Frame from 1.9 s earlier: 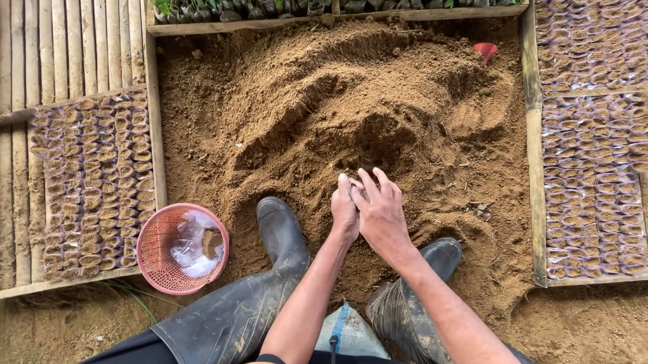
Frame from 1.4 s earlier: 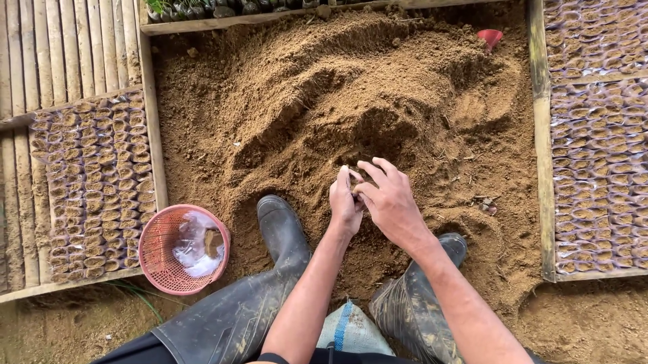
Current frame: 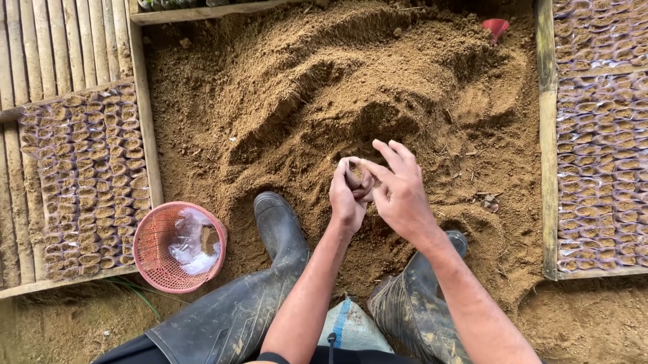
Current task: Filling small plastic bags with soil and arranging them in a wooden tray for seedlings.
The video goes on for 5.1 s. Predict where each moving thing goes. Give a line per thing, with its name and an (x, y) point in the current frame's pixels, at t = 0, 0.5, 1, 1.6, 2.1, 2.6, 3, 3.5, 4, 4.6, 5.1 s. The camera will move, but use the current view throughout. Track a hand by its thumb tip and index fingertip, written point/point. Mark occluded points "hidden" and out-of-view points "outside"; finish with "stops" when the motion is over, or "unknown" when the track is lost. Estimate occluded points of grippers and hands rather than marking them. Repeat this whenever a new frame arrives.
small soil-filled plastic bag: (354, 176) (351, 178) (350, 180) (346, 180) (341, 175) (305, 171) (318, 174) (342, 176) (348, 179) (350, 178) (343, 177)
left hand: (342, 159)/(361, 169) (334, 162)/(360, 173) (329, 163)/(356, 171) (327, 162)/(354, 170) (320, 160)/(342, 169) (295, 158)/(308, 161) (310, 160)/(321, 163) (334, 165)/(346, 169) (338, 163)/(353, 171) (334, 163)/(359, 175) (325, 159)/(348, 167)
right hand: (387, 185)/(361, 163) (370, 194)/(351, 175) (369, 195)/(351, 176) (367, 197)/(349, 174) (369, 192)/(348, 161) (366, 194)/(357, 185) (392, 171)/(388, 157) (382, 175)/(377, 151) (371, 189)/(351, 168) (361, 194)/(348, 177) (373, 193)/(350, 168)

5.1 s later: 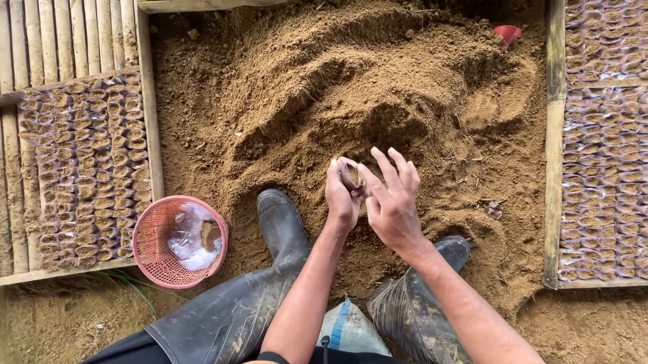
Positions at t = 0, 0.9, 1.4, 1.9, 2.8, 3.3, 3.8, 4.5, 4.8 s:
small soil-filled plastic bag: (350, 177) (356, 182) (322, 178) (325, 174) (358, 177) (359, 178) stops
left hand: (333, 158)/(356, 167) (342, 164)/(362, 183) (307, 160)/(328, 169) (315, 160)/(328, 166) (345, 162)/(365, 168) (348, 158)/(372, 176) (345, 161)/(365, 184) stops
right hand: (380, 195)/(359, 168) (372, 203)/(355, 180) (371, 198)/(365, 173) (397, 172)/(400, 159) (382, 188)/(369, 159) (372, 199)/(361, 173) (375, 202)/(359, 176) (381, 199)/(361, 178) (386, 197)/(364, 176)

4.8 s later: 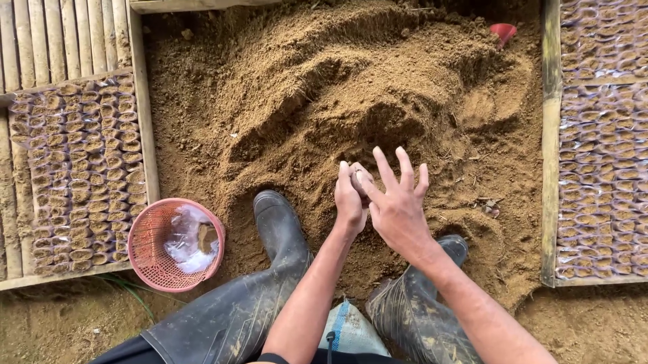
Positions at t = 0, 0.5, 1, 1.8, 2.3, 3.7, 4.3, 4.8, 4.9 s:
left hand: (342, 160)/(365, 183) (340, 161)/(364, 182) (335, 158)/(360, 175) (343, 159)/(370, 177) (339, 158)/(364, 176) (341, 156)/(366, 175) (344, 156)/(371, 174) (336, 156)/(362, 169) (333, 158)/(361, 166)
right hand: (384, 196)/(361, 176) (378, 201)/(356, 178) (389, 198)/(362, 169) (383, 196)/(360, 174) (382, 200)/(358, 170) (388, 195)/(360, 173) (387, 197)/(360, 171) (384, 199)/(357, 166) (392, 193)/(367, 160)

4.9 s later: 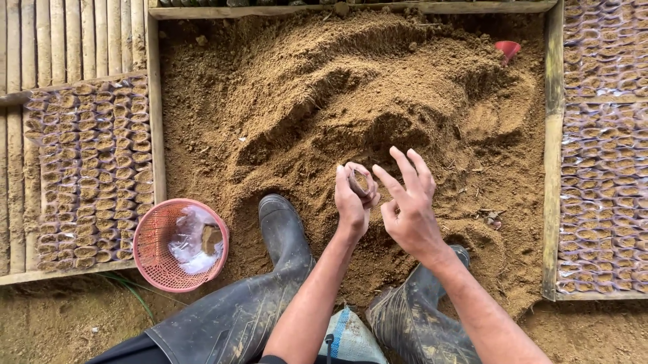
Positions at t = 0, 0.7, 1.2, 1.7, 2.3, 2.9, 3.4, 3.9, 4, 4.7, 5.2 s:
small soil-filled plastic bag: (359, 184) (363, 187) (357, 184) (360, 185) (360, 188) (363, 188) (368, 188) (369, 185) (371, 184) (386, 188) (390, 194)
left hand: (338, 165)/(366, 174) (345, 166)/(372, 181) (343, 164)/(370, 181) (346, 167)/(371, 184) (344, 167)/(366, 186) (348, 167)/(371, 180) (351, 164)/(375, 178) (347, 167)/(374, 175) (347, 166)/(375, 167) (362, 179)/(383, 164) (350, 188)/(371, 163)
right hand: (396, 201)/(372, 168) (387, 202)/(364, 180) (381, 203)/(361, 183) (383, 205)/(362, 182) (384, 206)/(358, 186) (387, 203)/(362, 184) (394, 201)/(368, 181) (387, 205)/(366, 179) (388, 201)/(371, 182) (387, 208)/(402, 178) (386, 206)/(385, 183)

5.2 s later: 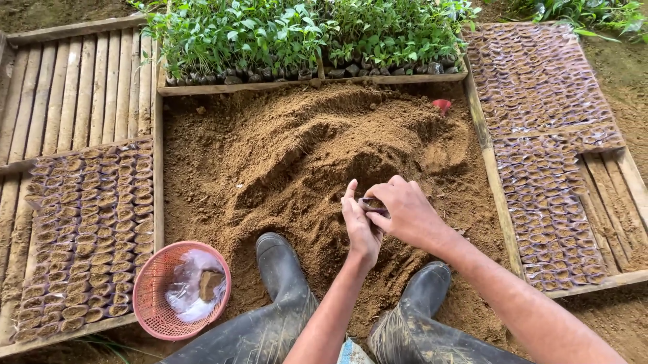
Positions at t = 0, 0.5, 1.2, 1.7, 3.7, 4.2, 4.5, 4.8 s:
small soil-filled plastic bag: (375, 207) (425, 188) outside outside (589, 192) (589, 195) (586, 189) (586, 189)
left hand: (342, 205)/(355, 186) (368, 207)/(358, 206) (352, 216)/(331, 215) (370, 221)/(346, 218) unknown
right hand: (373, 217)/(369, 198) (418, 204)/(415, 191) outside/(645, 239) (635, 237)/(633, 225) (576, 214)/(581, 198) (576, 214)/(582, 197) (582, 211)/(595, 193) (591, 196)/(598, 186)

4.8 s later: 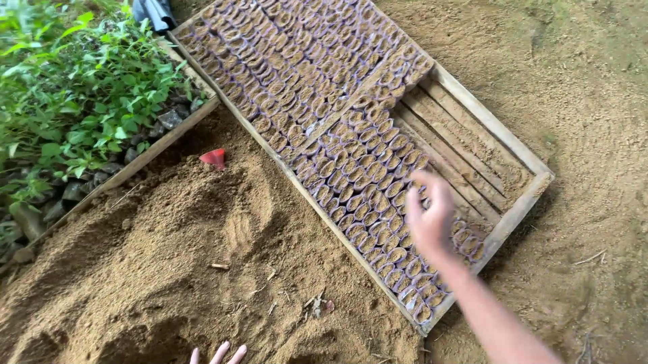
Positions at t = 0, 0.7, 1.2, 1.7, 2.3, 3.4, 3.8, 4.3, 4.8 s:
left hand: outside/(260, 353) outside outside outside outside outside outside outside outside
right hand: (415, 188)/(414, 175) outside outside outside outside outside outside outside outside

